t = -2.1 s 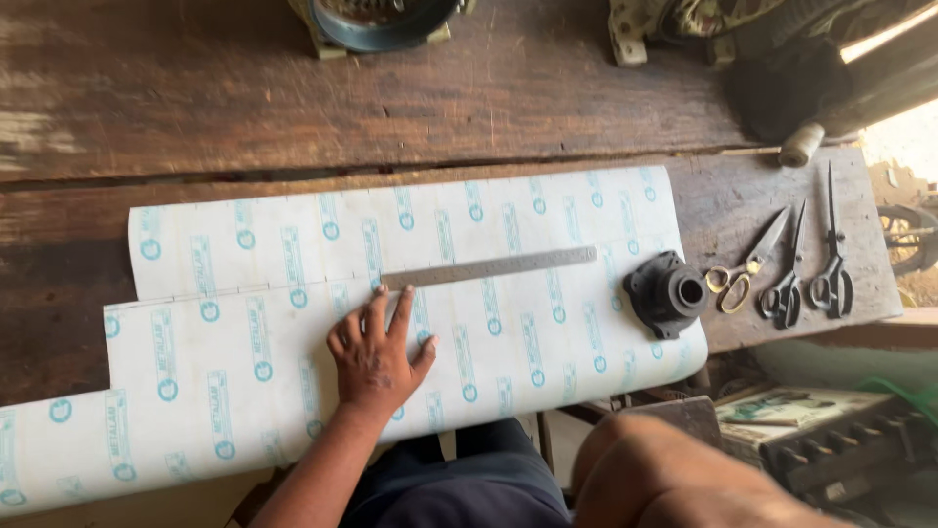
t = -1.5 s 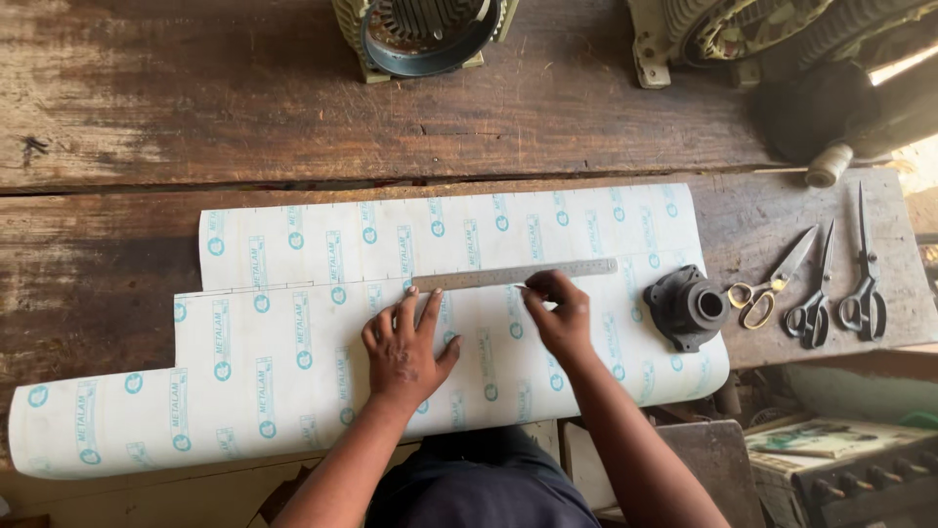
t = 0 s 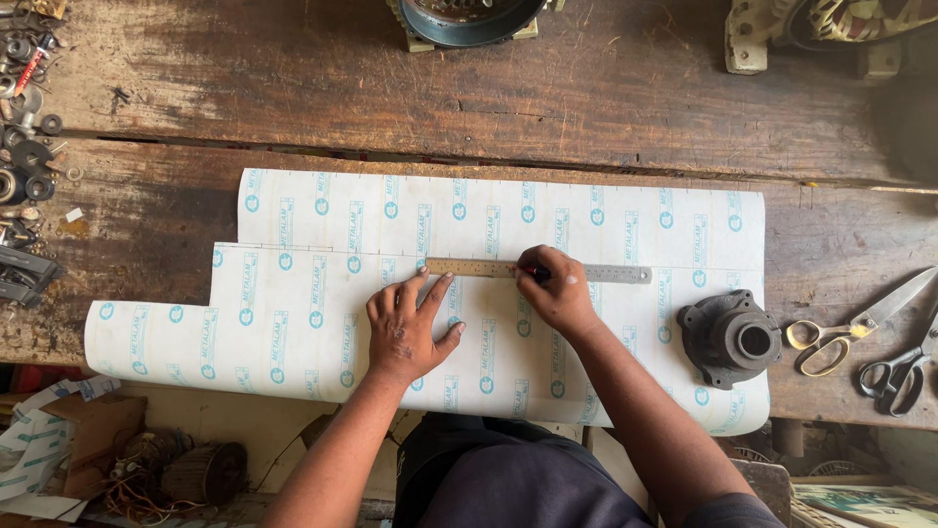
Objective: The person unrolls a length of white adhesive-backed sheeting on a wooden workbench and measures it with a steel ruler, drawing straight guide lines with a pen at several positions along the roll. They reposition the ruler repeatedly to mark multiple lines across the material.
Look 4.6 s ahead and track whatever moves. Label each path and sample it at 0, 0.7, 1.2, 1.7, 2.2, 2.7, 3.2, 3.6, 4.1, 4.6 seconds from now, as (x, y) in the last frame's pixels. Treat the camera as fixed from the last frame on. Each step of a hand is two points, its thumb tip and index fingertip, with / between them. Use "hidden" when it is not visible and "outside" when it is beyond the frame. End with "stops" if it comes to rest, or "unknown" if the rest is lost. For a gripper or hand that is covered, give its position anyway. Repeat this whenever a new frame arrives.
pen: (533, 271) (555, 270) (551, 268) (551, 266) (569, 273) (551, 276) (562, 273) (570, 270) stops
right hand: (522, 273)/(524, 266) (536, 271)/(538, 268) (537, 267)/(539, 265) (538, 265)/(541, 263) (558, 275)/(559, 270) (541, 277)/(544, 271) (550, 273)/(554, 269) (556, 269)/(559, 265) stops

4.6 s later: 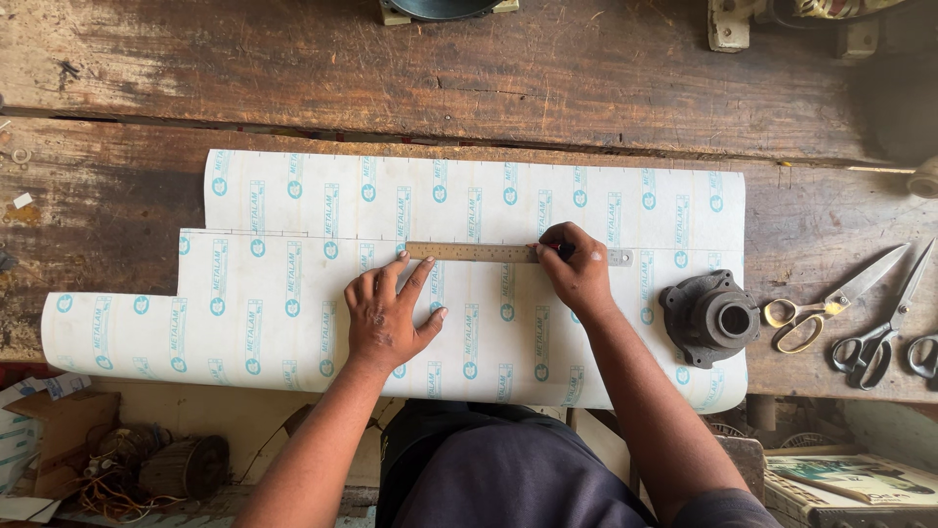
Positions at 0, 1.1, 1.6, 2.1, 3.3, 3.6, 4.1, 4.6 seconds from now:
left hand: (443, 309)/(428, 262) (448, 305)/(433, 257) (439, 292)/(428, 244) (499, 265)/(475, 227) (515, 327)/(514, 253) stops
right hand: (541, 247)/(542, 245) (551, 240)/(552, 236) (535, 240)/(541, 235) (512, 233)/(522, 227) (547, 252)/(550, 247) (552, 250)/(556, 244) (551, 247)/(552, 239) (557, 251)/(558, 245)

